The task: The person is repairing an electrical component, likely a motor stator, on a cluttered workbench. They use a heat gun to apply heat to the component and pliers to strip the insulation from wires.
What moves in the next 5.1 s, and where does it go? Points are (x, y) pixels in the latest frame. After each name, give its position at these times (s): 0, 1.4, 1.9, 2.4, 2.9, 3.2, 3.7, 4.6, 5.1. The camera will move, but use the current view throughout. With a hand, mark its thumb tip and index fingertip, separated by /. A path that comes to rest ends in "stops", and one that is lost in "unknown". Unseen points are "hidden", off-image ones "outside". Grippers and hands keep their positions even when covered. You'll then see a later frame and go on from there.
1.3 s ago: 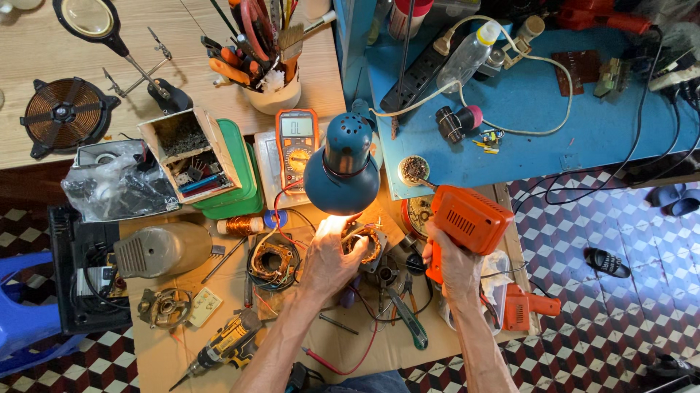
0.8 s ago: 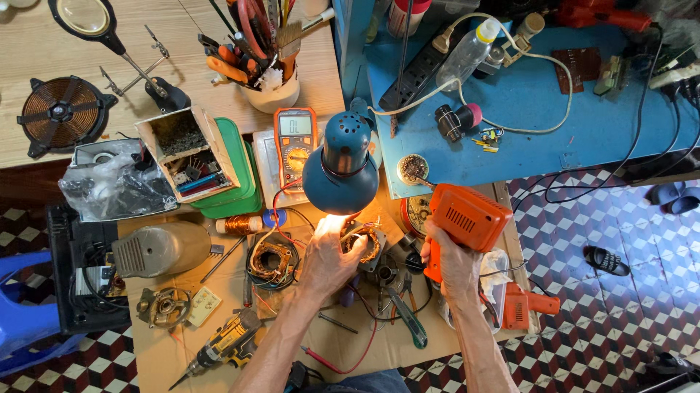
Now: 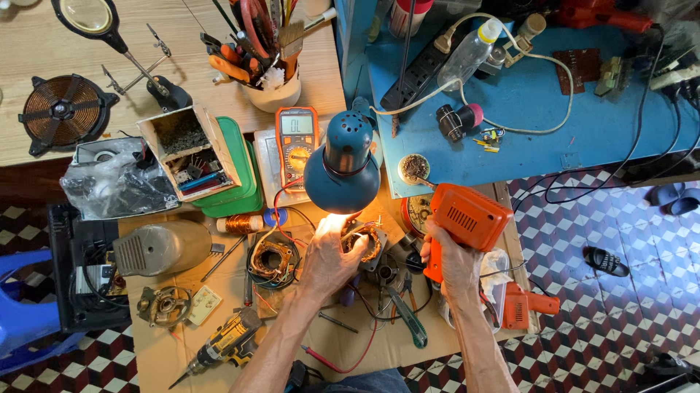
orange soldering gun: (468, 219) (472, 224) (478, 228) (473, 271) (467, 278) (466, 279) (463, 278) (462, 276) (460, 272)
left hand: (365, 239)/(353, 216) (366, 240)/(354, 214) (363, 240)/(359, 215) (370, 238)/(362, 220) (367, 234)/(363, 222) (367, 232)/(364, 220) (366, 226)/(365, 218) stops
right hand: (430, 224)/(435, 219) (434, 229)/(437, 225) (439, 231)/(443, 229) (427, 274)/(432, 261) (421, 283)/(425, 271) (421, 284)/(426, 275) (419, 285)/(423, 276) (419, 282)/(423, 272) (415, 281)/(420, 272)

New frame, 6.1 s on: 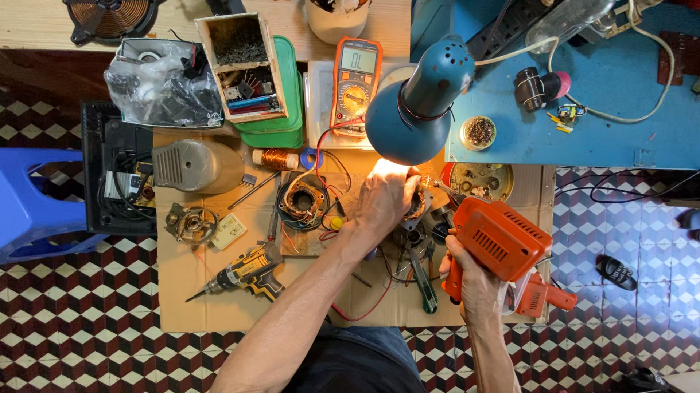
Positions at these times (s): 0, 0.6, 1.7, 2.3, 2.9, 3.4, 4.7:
orange soldering gun: (499, 240) (497, 240) (492, 241) (491, 241) (492, 241) (491, 241) (545, 197)
left hand: (417, 182)/(412, 179) (416, 183)/(412, 180) (400, 194)/(406, 179) (384, 188)/(413, 170) (399, 189)/(406, 172) (385, 189)/(410, 171) (397, 191)/(407, 174)
right hand: (450, 241)/(455, 235) (451, 242)/(455, 237) (449, 252)/(450, 250) (450, 253)/(454, 247) (451, 253)/(454, 248) (447, 251)/(451, 247) (501, 195)/(502, 195)

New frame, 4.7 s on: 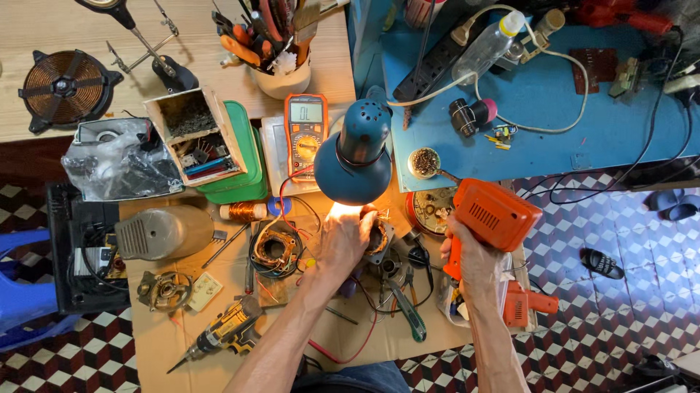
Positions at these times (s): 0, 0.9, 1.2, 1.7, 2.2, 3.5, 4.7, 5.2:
orange soldering gun: (492, 216) (495, 210) (495, 211) (480, 200) (480, 200) (477, 198) (488, 212) (488, 216)
left hand: (364, 228)/(370, 211) (374, 213)/(371, 210) (374, 218)/(371, 215) (374, 212)/(371, 209) (375, 212)/(371, 209) (372, 222)/(371, 213) (374, 210)/(370, 207) (374, 211)/(370, 208)
right hand: (454, 220)/(456, 219) (454, 211)/(457, 210) (454, 212)/(456, 211) (441, 205)/(444, 203) (440, 206)/(442, 203) (438, 205)/(441, 204) (447, 214)/(448, 214) (447, 217)/(450, 216)

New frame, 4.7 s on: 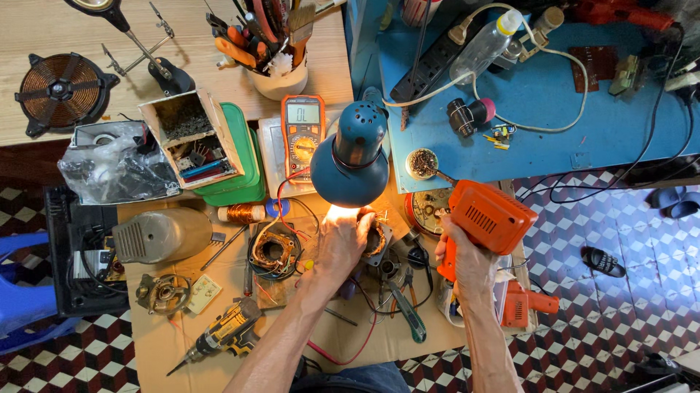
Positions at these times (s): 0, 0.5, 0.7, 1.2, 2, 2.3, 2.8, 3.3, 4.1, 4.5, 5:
orange soldering gun: (489, 217) (489, 221) (489, 221) (492, 222) (482, 264) (481, 268) (483, 272) (444, 242) stops
left hand: (373, 216)/(368, 212) (372, 217)/(368, 214) (372, 219)/(367, 216) (372, 218)/(368, 216) (371, 218)/(366, 214) (373, 219)/(369, 213) (377, 222)/(372, 214) (367, 234)/(362, 231) (367, 228)/(366, 212) (368, 224)/(365, 219) (370, 226)/(366, 221)
right hand: (447, 220)/(448, 219) (447, 223)/(450, 222) (447, 223)/(449, 223) (449, 225)/(451, 223) (435, 269)/(439, 259) (436, 274)/(440, 265) (435, 277)/(440, 262) (404, 238)/(416, 225) (404, 240)/(419, 228) (403, 239)/(412, 232) (404, 237)/(410, 228)

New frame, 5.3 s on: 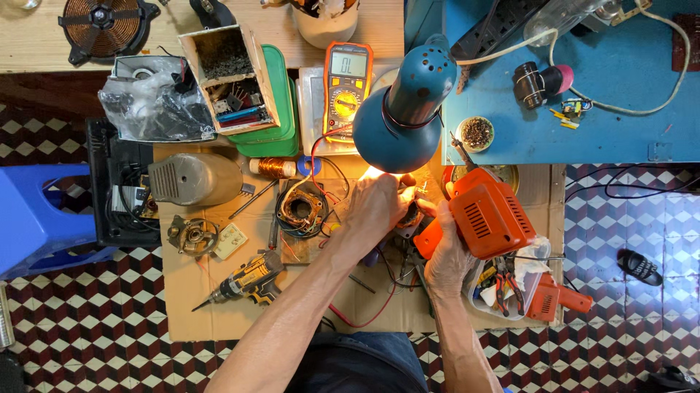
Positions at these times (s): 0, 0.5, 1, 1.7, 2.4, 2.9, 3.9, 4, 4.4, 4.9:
orange soldering gun: (488, 216) (489, 215) (501, 239) (491, 247) stops
left hand: (404, 192)/(405, 184) (409, 190)/(407, 182) (409, 188)/(406, 184) (411, 188)/(405, 185) (412, 187)/(404, 194) (411, 191)/(403, 191) (409, 193)/(398, 203) (410, 193)/(399, 200) (402, 195)/(394, 206) (404, 194)/(395, 205)
right hand: (447, 209)/(456, 202) (447, 208)/(458, 199) (453, 228)/(454, 220) (447, 252)/(442, 260) (449, 261)/(447, 255) (446, 257)/(444, 256) (451, 263)/(449, 253) stops

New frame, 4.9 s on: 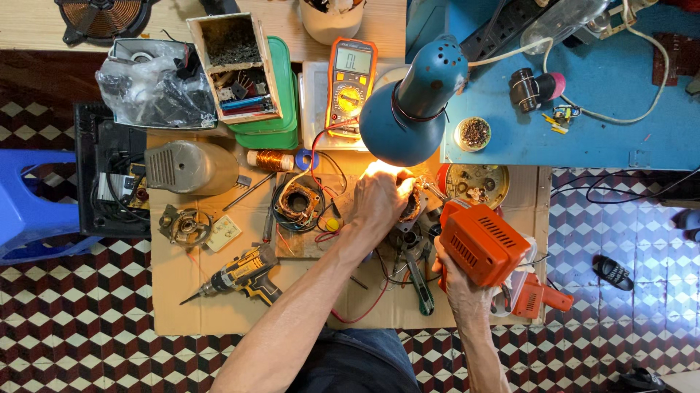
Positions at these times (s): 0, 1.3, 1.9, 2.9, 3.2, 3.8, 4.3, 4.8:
orange soldering gun: (482, 243) (485, 241) (489, 243) (516, 259) (537, 321) (671, 228) (675, 145) outside
copper-wound motor stator: (408, 204) (408, 205) (408, 205) (411, 203) (406, 198) (437, 230) stops
left hand: (401, 192)/(393, 202) (404, 190)/(398, 195) (407, 189)/(395, 201) (414, 181)/(406, 180) (418, 177)/(410, 168) (474, 281)/(459, 248) (491, 299)/(484, 286) (478, 292)/(465, 286)
right hand: (442, 257)/(446, 250) (442, 247)/(441, 248) (443, 242)/(440, 248) (463, 257)/(458, 243) (506, 310)/(553, 304) (638, 242)/(682, 240) (646, 169)/(687, 158) (618, 231)/(640, 211)

